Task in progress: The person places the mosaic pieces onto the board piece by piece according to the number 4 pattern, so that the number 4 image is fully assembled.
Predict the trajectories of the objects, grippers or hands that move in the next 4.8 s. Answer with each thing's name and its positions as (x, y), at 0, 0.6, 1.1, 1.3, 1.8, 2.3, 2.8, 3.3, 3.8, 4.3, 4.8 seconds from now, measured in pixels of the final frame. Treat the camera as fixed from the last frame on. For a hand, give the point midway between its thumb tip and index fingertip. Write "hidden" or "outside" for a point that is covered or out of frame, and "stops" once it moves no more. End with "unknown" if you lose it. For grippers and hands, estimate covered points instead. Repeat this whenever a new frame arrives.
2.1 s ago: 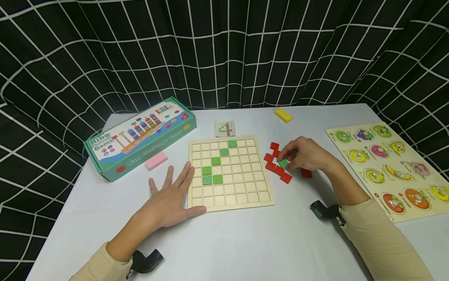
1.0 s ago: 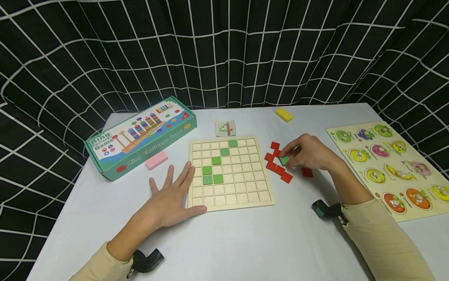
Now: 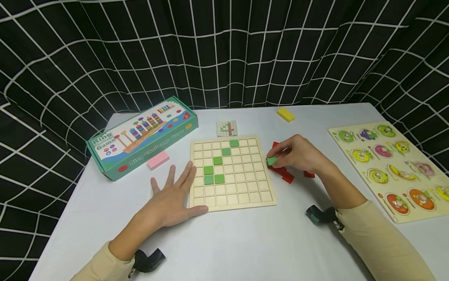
green square tile: (272, 161) (254, 166) (244, 169) (241, 170) (235, 174) (231, 176) stops
right hand: (275, 162) (258, 167) (248, 171) (244, 172) (238, 176) (236, 178) (235, 179) (234, 179) (234, 179) (241, 166) (253, 153)

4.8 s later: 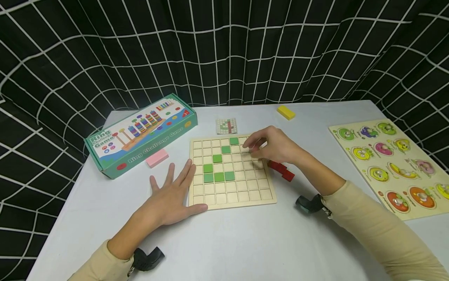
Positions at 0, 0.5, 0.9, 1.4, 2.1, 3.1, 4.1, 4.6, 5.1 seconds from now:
red square tile: (277, 143) (277, 143) (277, 143) (277, 143) (277, 142) (275, 141) (270, 138) (261, 139) (251, 143)
right hand: (253, 151) (268, 140) (275, 136) (280, 141) (280, 140) (279, 141) (273, 138) (266, 140) (256, 143)

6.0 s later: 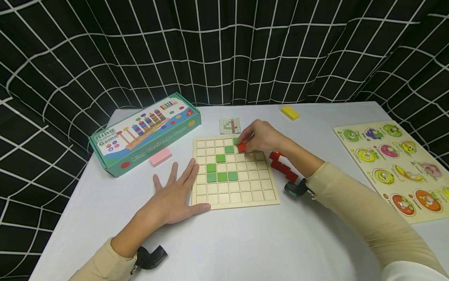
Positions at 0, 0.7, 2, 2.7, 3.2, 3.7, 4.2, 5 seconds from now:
right hand: (247, 148) (244, 149) (250, 142) (270, 143) (286, 144) (287, 149) stops

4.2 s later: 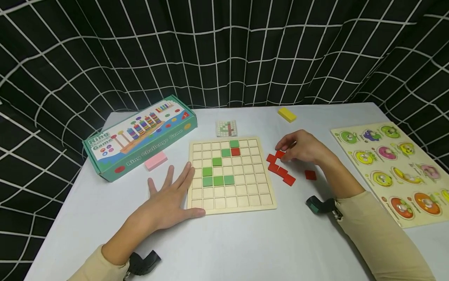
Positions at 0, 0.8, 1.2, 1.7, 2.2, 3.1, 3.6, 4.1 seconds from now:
red square tile: (280, 155) (281, 154) (280, 153) (279, 152) (276, 150) (262, 151) (253, 153) (245, 155)
right hand: (283, 154) (284, 154) (284, 152) (283, 151) (279, 150) (266, 152) (257, 155) (248, 157)

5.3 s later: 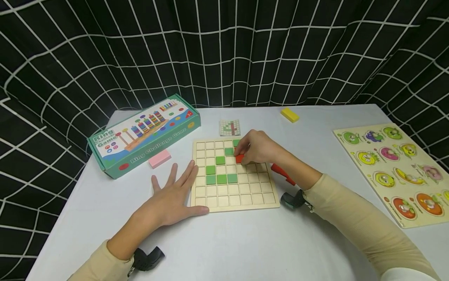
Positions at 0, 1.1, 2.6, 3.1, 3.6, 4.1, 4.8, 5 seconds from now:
right hand: (243, 161) (246, 158) (278, 157) (281, 158) (282, 158) (283, 156) (282, 155) (279, 156)

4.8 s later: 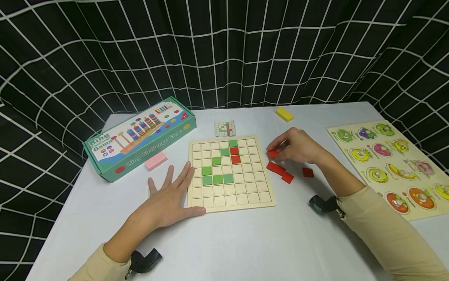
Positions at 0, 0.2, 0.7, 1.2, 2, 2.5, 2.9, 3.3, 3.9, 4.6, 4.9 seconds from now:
red square tile: (272, 155) (271, 155) (262, 156) (252, 159) (240, 165) (238, 167) stops
right hand: (276, 154) (274, 155) (265, 156) (256, 159) (246, 166) (245, 169) (242, 170) (241, 170) (245, 167) (257, 161) (263, 160)

